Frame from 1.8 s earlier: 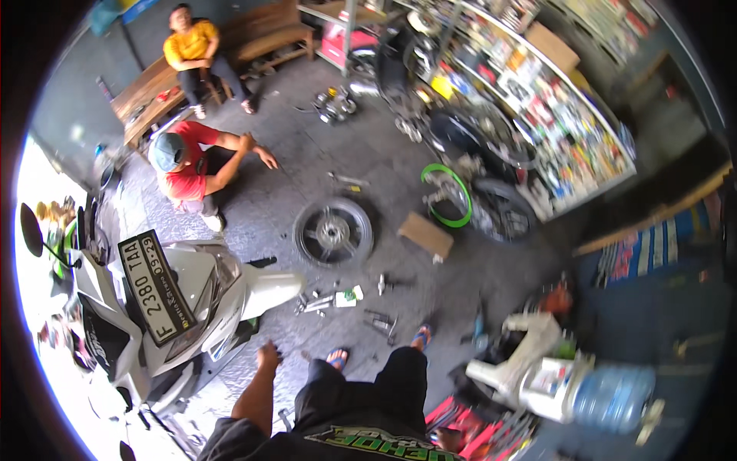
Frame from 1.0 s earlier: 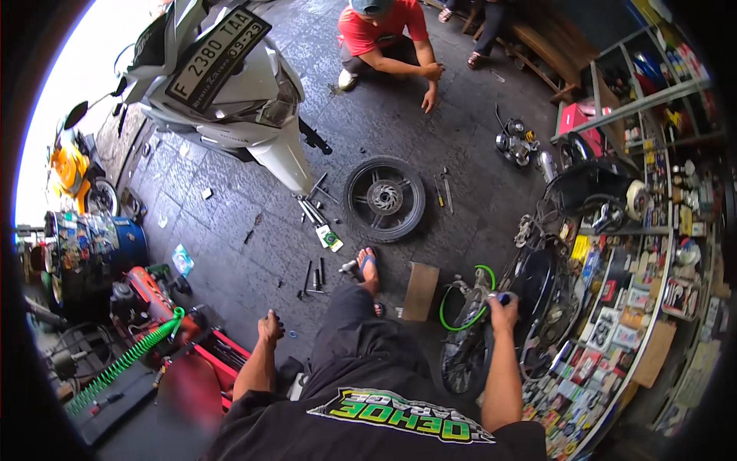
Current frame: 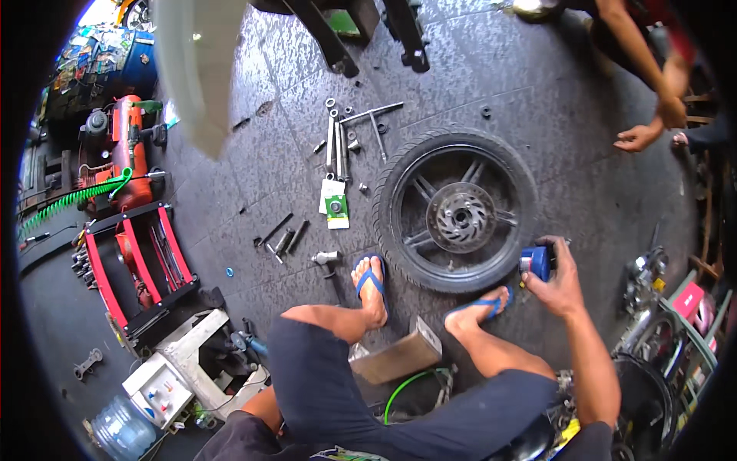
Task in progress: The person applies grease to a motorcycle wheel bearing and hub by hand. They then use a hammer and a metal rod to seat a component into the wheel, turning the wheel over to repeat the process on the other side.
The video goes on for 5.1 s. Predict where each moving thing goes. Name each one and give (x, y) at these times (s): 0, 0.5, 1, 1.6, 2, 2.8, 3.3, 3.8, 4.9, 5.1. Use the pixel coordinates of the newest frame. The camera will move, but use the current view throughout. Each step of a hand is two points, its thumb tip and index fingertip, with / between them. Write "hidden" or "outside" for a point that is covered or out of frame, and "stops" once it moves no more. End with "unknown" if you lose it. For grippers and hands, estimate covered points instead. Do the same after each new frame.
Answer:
small grease jar: (530, 264) (444, 216) (346, 269) (336, 252) (309, 248) (328, 248) (316, 248) stops
blue jar lid: (541, 263) (467, 202) (373, 244) (351, 246) (354, 232) (358, 240) stops
wooden block stool: (397, 355) (421, 339) stops
left hand: (307, 351)/(303, 356) (337, 320)/(332, 322) (344, 261)/(359, 244) (329, 234)/(351, 237) (291, 240)/(311, 232) (314, 235)/(339, 234) (300, 235)/(307, 247) (309, 249)/(310, 251) (338, 256)/(338, 252) (419, 286)/(419, 268)
right hand: (530, 273)/(542, 243) (459, 218)/(461, 183) (358, 261)/(370, 240) (349, 257)/(342, 235) (353, 233)/(350, 211) (353, 251)/(342, 237) (338, 255)/(330, 241) (482, 225)/(476, 213) (461, 226)/(465, 213) (474, 231)/(472, 210)

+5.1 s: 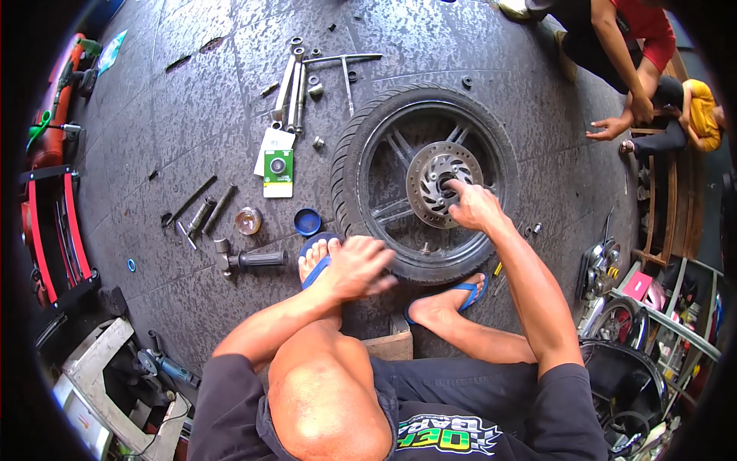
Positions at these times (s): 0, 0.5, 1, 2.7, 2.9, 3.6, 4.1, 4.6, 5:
motorcycle wheel with tire: (428, 184) (500, 221) (444, 170) (437, 173) (435, 172) (430, 170) (405, 184) (431, 203) (435, 193)
left hand: (387, 277)/(388, 251) (465, 317)/(494, 261) (513, 53)/(478, 67) (494, 67)/(465, 80) (493, 65)/(464, 78) (496, 65)/(467, 79) (408, 70)/(388, 92) (338, 146)/(348, 157) (357, 155)/(331, 153)
right hand: (457, 204)/(450, 181) (642, 249)/(651, 234) (480, 245)/(474, 222) (468, 231)/(459, 205) (466, 234)/(455, 211) (467, 234)/(469, 205) (477, 231)/(476, 243) (510, 228)/(516, 237) (515, 216)/(517, 217)

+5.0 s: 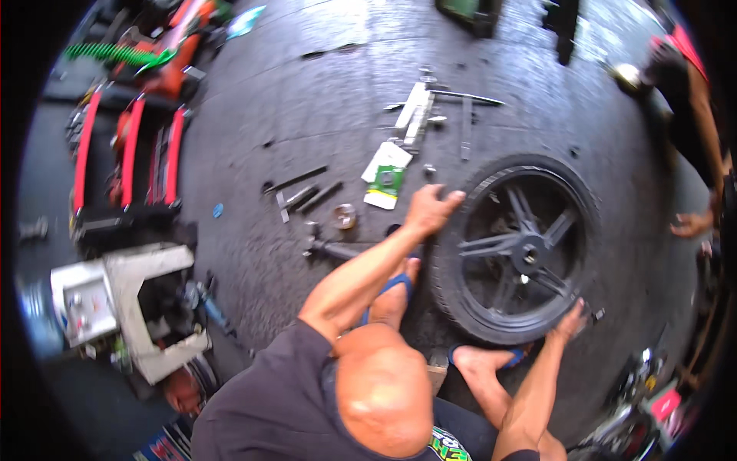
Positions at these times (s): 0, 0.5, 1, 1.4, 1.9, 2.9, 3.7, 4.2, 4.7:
small grease jar: (344, 216) (344, 216) (344, 216) (344, 216) (347, 219) (322, 227) stops
blue jar lid: (396, 238) (396, 238) (396, 238) (403, 233) (343, 214) (320, 224) stops
ball-peen hammer: (330, 248) (330, 248) (312, 247) (314, 255) stops
green and white bearing package: (386, 184) (386, 184) (386, 184) (386, 184) (386, 184) (387, 184) (382, 207) (360, 202) (362, 198)
small wheel bearing: (388, 179) (388, 179) (388, 179) (388, 179) (388, 179) (387, 179) (370, 205) (362, 201) (354, 197)
left hand: (460, 192)/(437, 183) (417, 224)/(412, 230) (368, 269)/(359, 250) (412, 244)/(404, 216) (362, 221)/(342, 213) (379, 195)/(357, 179) (377, 185)/(381, 188) (355, 179)/(362, 186) (347, 167)/(362, 180)
right hand: (583, 295)/(585, 297) (590, 290)/(588, 294) (619, 245)/(639, 251) (558, 223)/(583, 207) (482, 233)/(507, 200) (395, 236)/(415, 206) (395, 197)/(399, 193) (371, 216)/(371, 211) (368, 202)/(369, 199)

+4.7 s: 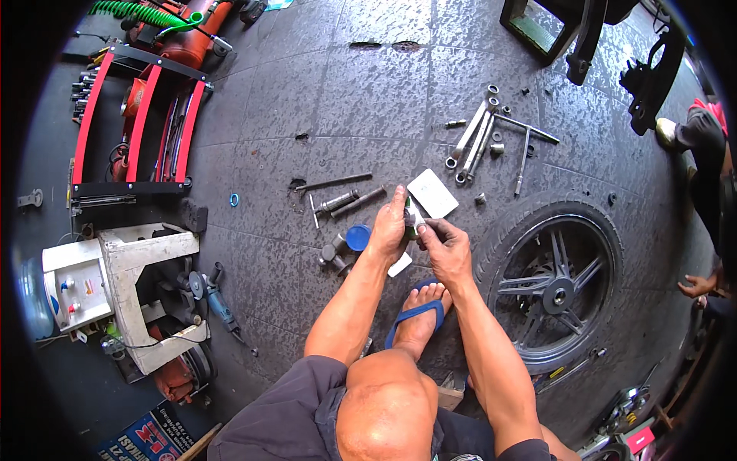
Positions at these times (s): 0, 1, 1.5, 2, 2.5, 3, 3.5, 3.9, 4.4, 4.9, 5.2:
green and white bearing package: (412, 219) (371, 215) stops
small wheel bearing: (410, 221) (447, 243) (440, 241) (482, 298) (559, 308) (561, 302) (562, 310) (562, 298) stops
left hand: (401, 184)/(414, 199) (396, 209)/(373, 179) (443, 247)/(443, 229) (473, 286)/(479, 292) (466, 284)/(467, 292) (459, 273)/(462, 280) (460, 271)/(461, 278) (458, 269)/(460, 275) (452, 267)/(455, 272) (442, 268)/(445, 271) (436, 266)/(436, 269)
right hand: (421, 227)/(420, 222) (471, 224)/(443, 216) (459, 245)/(447, 226) (476, 304)/(493, 287) (555, 308)/(568, 302) (558, 302)/(570, 296) (558, 307)/(572, 301) (558, 299)/(570, 291) (556, 297)/(567, 288) (554, 298)/(567, 292) (543, 275)/(559, 269)

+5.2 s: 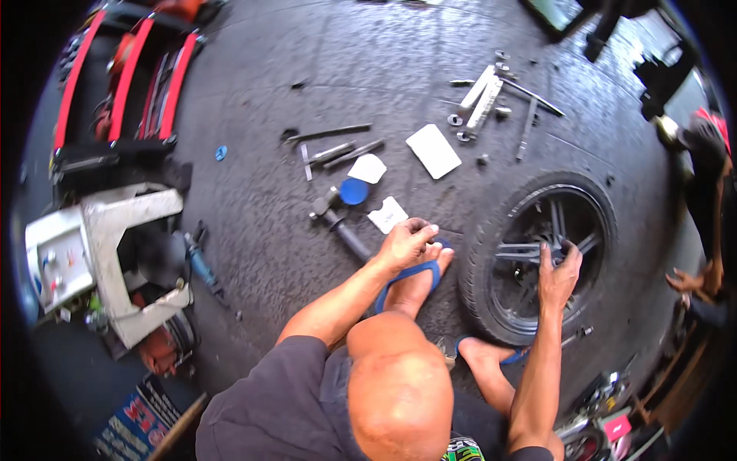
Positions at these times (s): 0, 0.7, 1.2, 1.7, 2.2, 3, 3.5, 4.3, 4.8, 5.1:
ball-peen hammer: (342, 228) (342, 229) (338, 226) (338, 226) (339, 230) (543, 274) (548, 292) (557, 278) (564, 285) (566, 282)
torn white packaging piece with label: (388, 214) (388, 214) (392, 211) (389, 216) (370, 199) stops
left hand: (433, 225)/(432, 229) (348, 234)/(339, 237) (395, 220)/(385, 210) (385, 206)/(391, 213) (330, 219)/(325, 223) (477, 233)/(481, 226) (542, 260)/(557, 256) (540, 255)/(554, 243) (499, 214)/(482, 180) (493, 209)/(477, 185)
right hand: (541, 243)/(557, 240) (408, 209)/(416, 212) (406, 204)/(419, 213) (397, 225)/(399, 214) (358, 254)/(370, 243) (513, 286)/(522, 284) (531, 300)/(535, 303) (543, 289)/(549, 294) (547, 294)/(552, 297) (547, 294)/(553, 295)

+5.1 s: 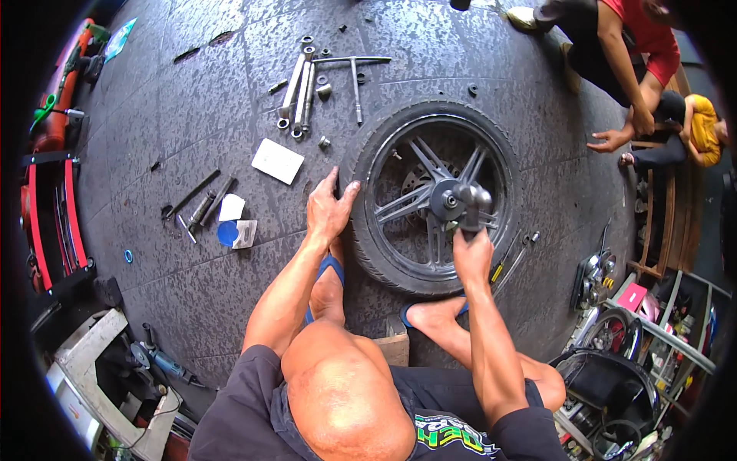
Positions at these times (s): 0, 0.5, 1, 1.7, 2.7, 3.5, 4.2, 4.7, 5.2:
torn white packaging piece with label: (244, 234) (244, 234) (234, 247) (231, 260) stops
thick dark metal rod: (218, 201) (218, 201) (218, 201) (223, 204) (276, 207) (290, 200) (417, 172) (274, 192) hidden
left hand: (355, 182)/(333, 168) (296, 212)/(297, 225) (213, 235)/(211, 237) (213, 223)/(205, 217) (278, 201)/(270, 192) (291, 196)/(285, 184) (431, 180)/(429, 165) (285, 188)/(274, 192) (368, 96)/(350, 93)

